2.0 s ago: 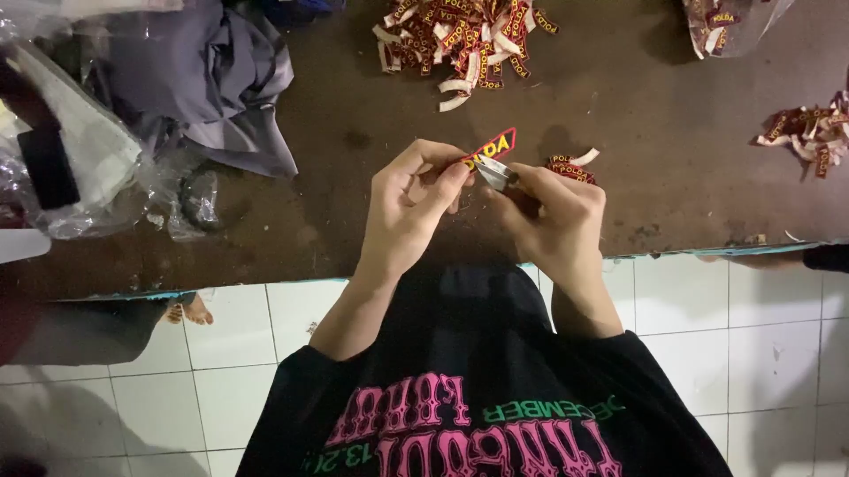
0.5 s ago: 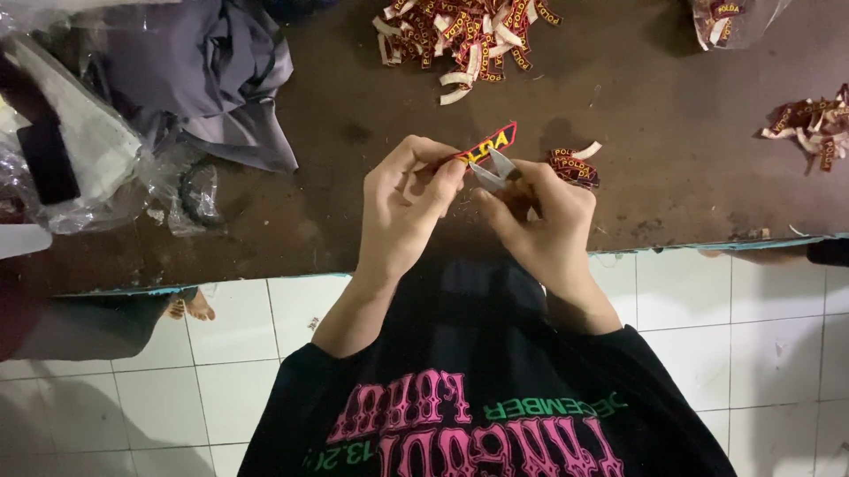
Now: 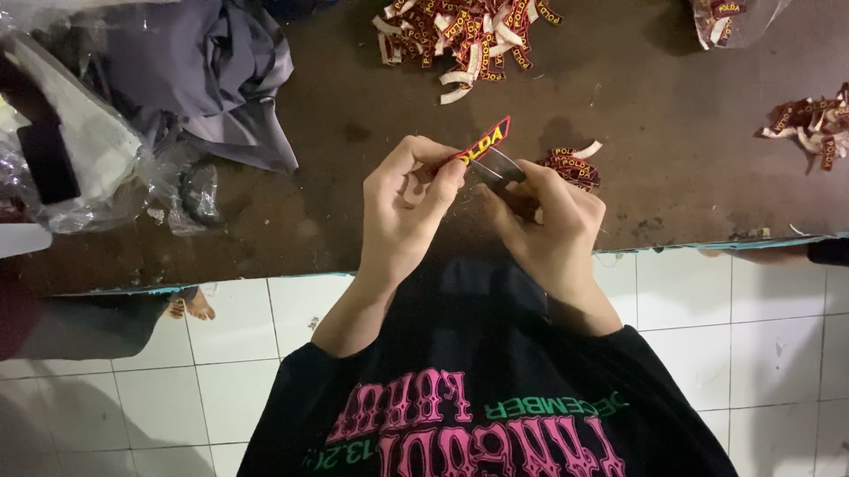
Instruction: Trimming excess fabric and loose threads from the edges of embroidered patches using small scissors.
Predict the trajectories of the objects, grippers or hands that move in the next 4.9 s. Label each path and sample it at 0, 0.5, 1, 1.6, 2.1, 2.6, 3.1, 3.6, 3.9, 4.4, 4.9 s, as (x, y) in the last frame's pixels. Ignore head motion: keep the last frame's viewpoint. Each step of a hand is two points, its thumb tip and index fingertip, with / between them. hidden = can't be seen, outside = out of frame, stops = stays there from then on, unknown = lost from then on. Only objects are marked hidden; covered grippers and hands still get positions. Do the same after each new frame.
small thread snips: (509, 179) (489, 173) (496, 178) (505, 180) (550, 164) (562, 150) (619, 128) (586, 156) (567, 179) (531, 190) (544, 173)
embroidered POLDA patch: (479, 146) (470, 144) (475, 145) (482, 148) (482, 171) (493, 163) (485, 172) (504, 150) (476, 155) (466, 186) (463, 209)
left hand: (462, 167)/(465, 157) (451, 169)/(452, 160) (455, 169)/(463, 157) (458, 169)/(466, 155) (488, 181)/(481, 169) (477, 175)/(480, 171) (466, 174)/(474, 178) (396, 138)/(421, 173) (471, 177)/(483, 157) (469, 167)/(476, 153) (471, 190)/(480, 194)
right hand: (488, 191)/(514, 165) (470, 184)/(485, 163) (474, 199)/(491, 165) (484, 189)/(498, 171) (516, 165)/(516, 165) (528, 161)/(522, 167) (581, 110)/(559, 150) (531, 157)/(529, 148) (510, 180)/(505, 169) (491, 190)/(501, 171) (513, 163)/(505, 172)

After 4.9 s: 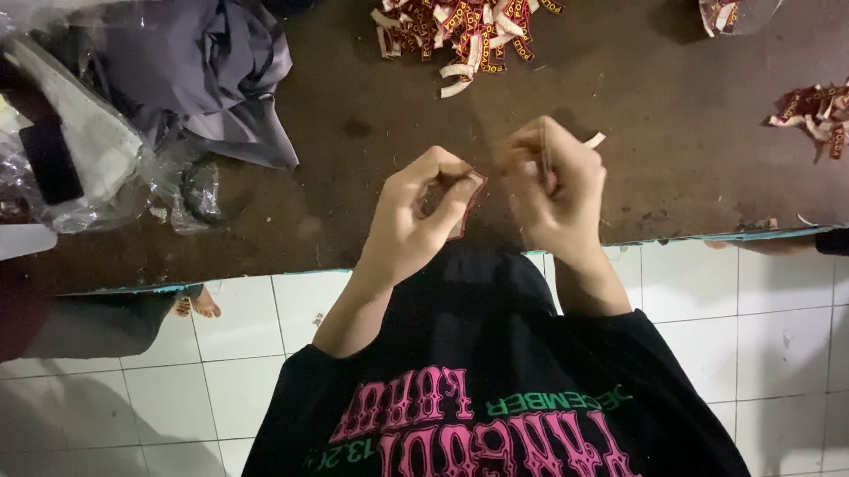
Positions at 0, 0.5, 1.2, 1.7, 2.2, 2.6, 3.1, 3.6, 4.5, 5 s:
small thread snips: (548, 166) (508, 184) (580, 145) (576, 137) (573, 151) (559, 188) (526, 182) (520, 193) (511, 178) (513, 180)
embroidered POLDA patch: (466, 203) (469, 169) (501, 174) (498, 175) (473, 169) (483, 163) (470, 159) (480, 153) (469, 166) (473, 168)
left hand: (474, 184)/(482, 188) (469, 173)/(482, 167) (487, 187)/(490, 190) (486, 184)/(489, 180) (464, 169)/(469, 159) (478, 193)/(478, 154) (465, 165)/(465, 154) (472, 171)/(478, 164) (464, 166)/(465, 161) (468, 172)/(469, 166)
right hand: (516, 155)/(508, 165) (489, 200)/(506, 183) (540, 135)/(530, 145) (528, 139)/(523, 149) (527, 147)/(509, 187) (491, 194)/(494, 190) (491, 186)/(514, 153) (497, 169)/(484, 155) (493, 189)/(508, 172) (493, 191)/(512, 172)

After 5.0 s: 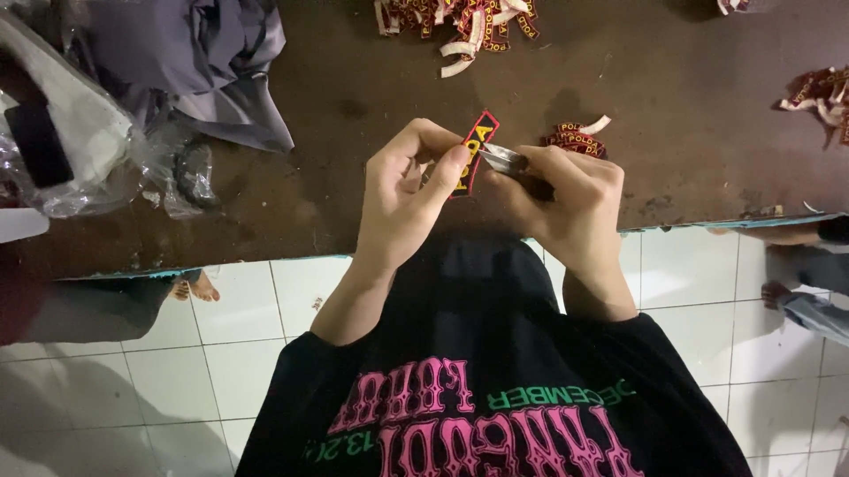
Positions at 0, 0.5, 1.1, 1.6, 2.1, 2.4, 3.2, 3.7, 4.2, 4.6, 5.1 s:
small thread snips: (513, 164) (513, 172) (505, 181) (504, 179) (526, 161) (560, 146) (559, 156) (519, 181) (499, 189) (498, 190) (480, 177)
embroidered POLDA patch: (471, 152) (467, 160) (462, 171) (457, 171) (468, 174) (474, 159) (484, 167) (476, 155) (488, 150) (488, 144) (479, 142)
left hand: (466, 157)/(467, 151) (462, 162)/(464, 155) (458, 173)/(458, 166) (450, 175)/(451, 162) (458, 172)/(463, 185) (443, 174)/(456, 180) (461, 175)/(474, 164) (451, 162)/(460, 155) (456, 173)/(458, 154) (454, 174)/(456, 158) (450, 167)/(452, 160)
right hand: (492, 177)/(512, 156) (496, 180)/(510, 166) (484, 192)/(504, 174) (485, 185)/(503, 173) (486, 174)/(491, 174) (505, 154)/(501, 160) (510, 152)/(514, 149) (500, 191)/(528, 181) (475, 198)/(506, 186) (480, 194)/(506, 184) (466, 191)/(484, 180)

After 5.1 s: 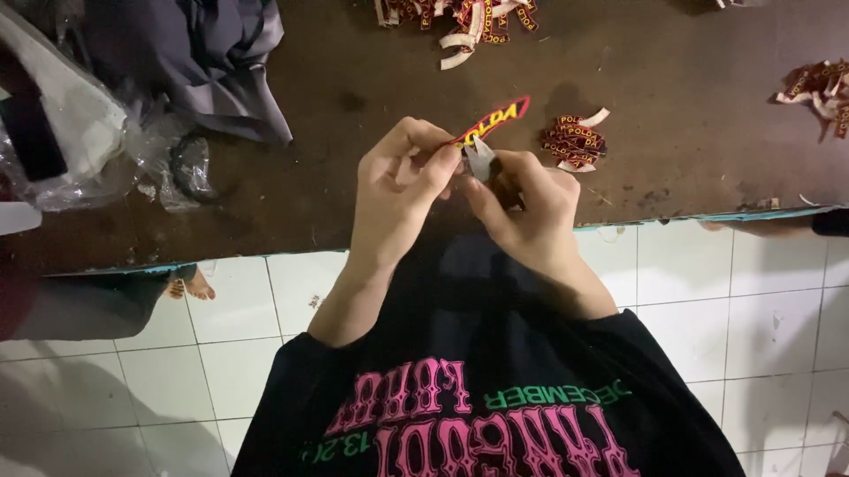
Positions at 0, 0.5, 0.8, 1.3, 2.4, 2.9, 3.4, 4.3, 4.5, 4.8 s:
small thread snips: (484, 164) (497, 166) (483, 157) (493, 161) (538, 157) (502, 168) (566, 144) (556, 146) (574, 166) (530, 178)
embroidered POLDA patch: (486, 126) (490, 128) (474, 117) (481, 123) (479, 159) (481, 149) (476, 148) (485, 164) (489, 154) (489, 152)
left hand: (456, 150)/(458, 144) (449, 150)/(458, 141) (449, 150)/(455, 139) (451, 151)/(454, 138) (441, 154)/(464, 158) (463, 155)/(473, 141) (463, 154)/(470, 141) (469, 164)/(479, 158) (473, 161)/(478, 157) (477, 161)/(486, 153)
right hand: (470, 178)/(488, 167) (477, 174)/(491, 165) (464, 174)/(485, 157) (471, 170)/(487, 155) (512, 164)/(516, 158) (485, 185)/(510, 164) (543, 154)/(550, 130) (514, 156)/(514, 161) (527, 141)/(541, 147) (497, 156)/(503, 153)

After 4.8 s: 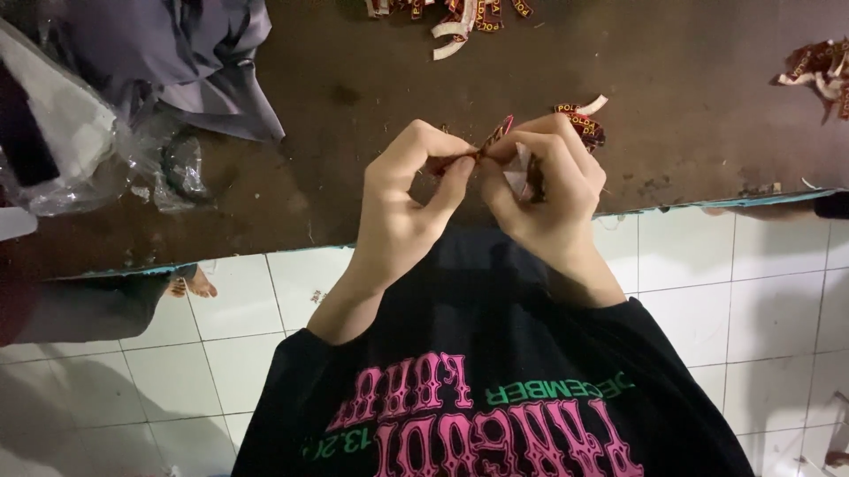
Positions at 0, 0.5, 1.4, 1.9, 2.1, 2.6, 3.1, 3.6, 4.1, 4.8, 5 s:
small thread snips: (524, 175) (494, 167) (571, 152) hidden hidden hidden hidden (574, 47) (581, 112) (514, 151) (507, 149)
embroidered POLDA patch: hidden hidden hidden hidden hidden hidden hidden (496, 34) (474, 120) (478, 105) (478, 97)
left hand: (467, 159)/(477, 151) (459, 160)/(474, 158) (459, 155)/(462, 153) (435, 136)/(441, 139) (409, 174)/(419, 173) (421, 208)/(428, 210) (423, 201)/(429, 209) (425, 83)/(447, 80) (434, 132)/(454, 136) (424, 120)/(425, 110) (430, 129)/(434, 118)
right hand: (490, 152)/(495, 149) (476, 150)/(486, 145) (521, 144)/(536, 105) (582, 122)/(587, 123) (591, 160)/(605, 161) (482, 71)/(496, 75) (493, 81)/(500, 89) (516, 37)/(532, 60) (513, 111)/(521, 115) (488, 166)/(524, 144) (487, 164)/(517, 145)

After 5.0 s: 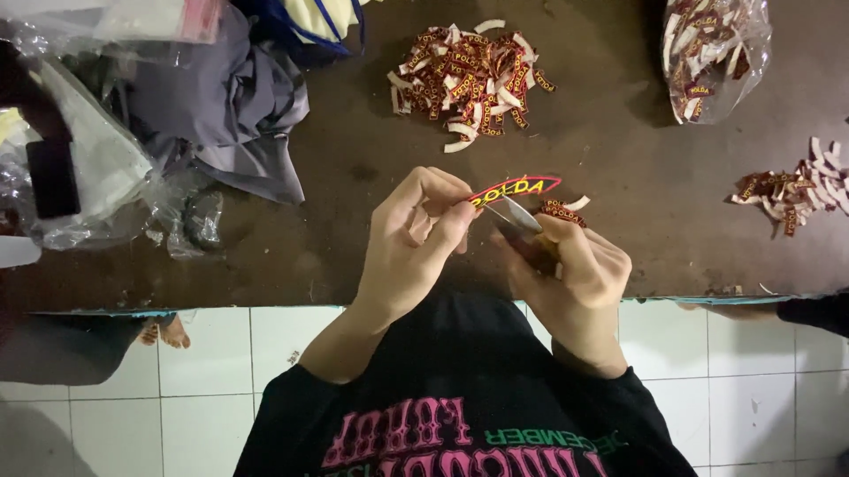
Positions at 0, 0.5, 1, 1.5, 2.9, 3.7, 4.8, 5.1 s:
small thread snips: (524, 231) (519, 222) (516, 221) (522, 229) (522, 222) (519, 215) (541, 231) (510, 244)
embroidered POLDA patch: (511, 189) (513, 197) (509, 188) (523, 201) (515, 197) (501, 185) (507, 202) (482, 186)
left hand: (470, 209)/(473, 201) (474, 213)/(483, 209) (472, 203)/(485, 200) (473, 205)/(488, 198) (480, 202)/(484, 192) (476, 201)/(478, 185) (487, 221)/(496, 208) (463, 196)/(469, 186)
right hand: (506, 241)/(533, 228) (497, 235)/(519, 220) (496, 233)/(518, 217) (500, 236)/(521, 220) (498, 227)/(525, 215) (497, 222)/(520, 210) (522, 189)/(517, 223) (481, 250)/(511, 245)

